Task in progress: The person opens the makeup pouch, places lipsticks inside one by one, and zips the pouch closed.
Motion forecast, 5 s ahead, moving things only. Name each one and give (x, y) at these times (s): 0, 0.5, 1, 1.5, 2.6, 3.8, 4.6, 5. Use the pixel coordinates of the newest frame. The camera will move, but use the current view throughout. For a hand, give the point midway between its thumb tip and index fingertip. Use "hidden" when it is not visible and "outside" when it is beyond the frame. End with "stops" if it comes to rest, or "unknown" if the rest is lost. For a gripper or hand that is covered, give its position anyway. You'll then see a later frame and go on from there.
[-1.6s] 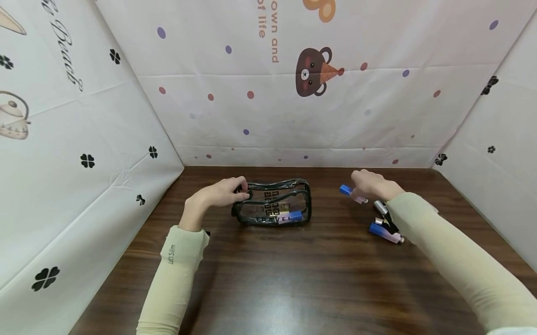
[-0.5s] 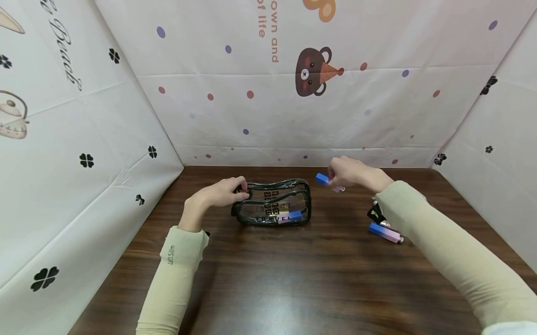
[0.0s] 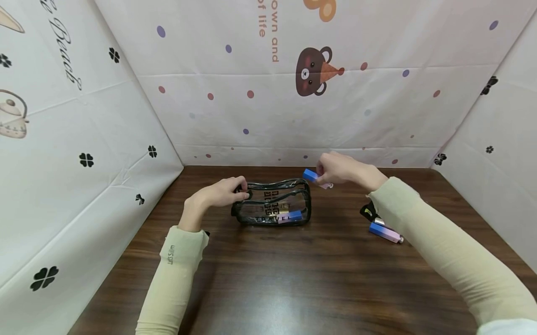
blue and pink lipstick: (317, 180) (301, 180) (282, 183) (268, 189) (263, 215) stops
silver lipstick: (381, 208) (381, 208) (381, 208) (381, 208) hidden (384, 210) (375, 210) (368, 200)
right hand: (323, 183) (307, 183) (288, 185) (273, 192) (285, 182) (381, 204) (378, 206) (372, 198)

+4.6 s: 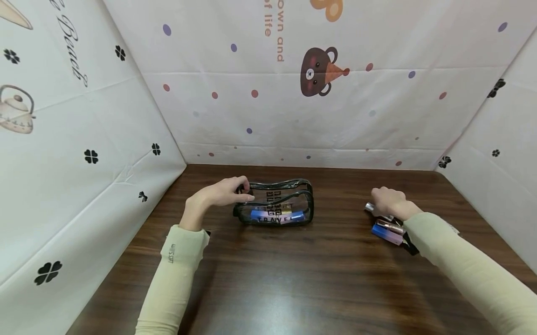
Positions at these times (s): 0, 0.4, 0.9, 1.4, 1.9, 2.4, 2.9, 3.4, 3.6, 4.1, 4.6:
silver lipstick: (378, 212) (372, 202) (363, 196) (350, 190) (336, 184) (321, 179) (299, 180) (290, 186) (283, 209) stops
right hand: (381, 208) (376, 200) (366, 193) (351, 188) (338, 183) (323, 180) (303, 182) (293, 187) (292, 191) (313, 184) (352, 207)

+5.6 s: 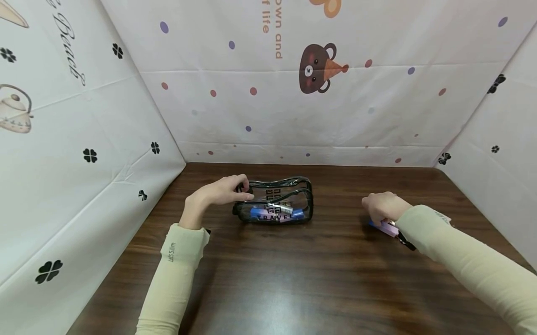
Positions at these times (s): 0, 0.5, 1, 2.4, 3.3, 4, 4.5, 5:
blue and pink lipstick: (384, 226) (380, 223) (367, 208) (338, 187) (320, 178) (301, 180) (289, 183) (280, 205)
right hand: (382, 220) (380, 219) (366, 203) (342, 185) (323, 176) (304, 177) (288, 181) (288, 184)

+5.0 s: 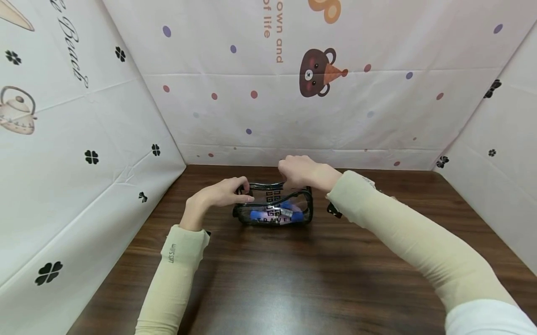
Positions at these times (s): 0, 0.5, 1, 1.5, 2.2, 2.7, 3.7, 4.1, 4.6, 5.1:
rose gold lip gloss tube: (390, 226) (390, 226) (390, 226) (390, 225) (377, 218) (368, 207) (349, 194) (338, 189) (326, 183) (316, 179)
right hand: (289, 186) (335, 182) (372, 205) (387, 219) (375, 214) (369, 204) (350, 190) (340, 186) (329, 180) (318, 178)

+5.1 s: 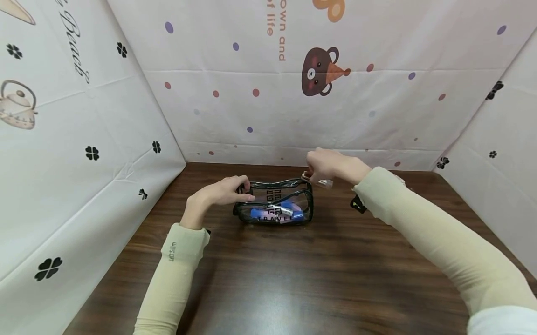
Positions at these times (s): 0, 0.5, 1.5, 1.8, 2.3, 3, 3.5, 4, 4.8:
rose gold lip gloss tube: (317, 179) (293, 178) (257, 210) stops
black and gold lipstick: hidden hidden hidden hidden hidden (397, 215) (395, 214) (388, 212) (372, 199)
right hand: (319, 177) (295, 178) (280, 180) (311, 177) (354, 188) (394, 208) (398, 210) (394, 208) (377, 199)

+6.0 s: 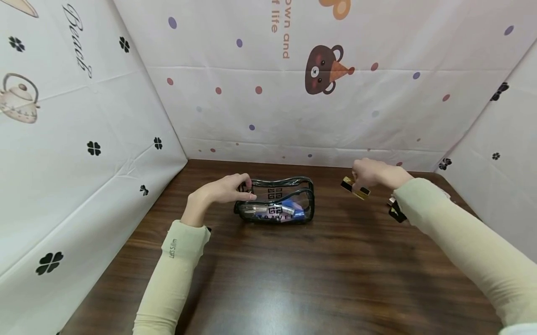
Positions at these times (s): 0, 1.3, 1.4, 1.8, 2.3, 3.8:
black and gold lipstick: (355, 188) (330, 176) (326, 174) (309, 175) (286, 180) (264, 198)
right hand: (360, 188) (334, 176) (332, 174) (315, 174) (291, 181) (305, 172)

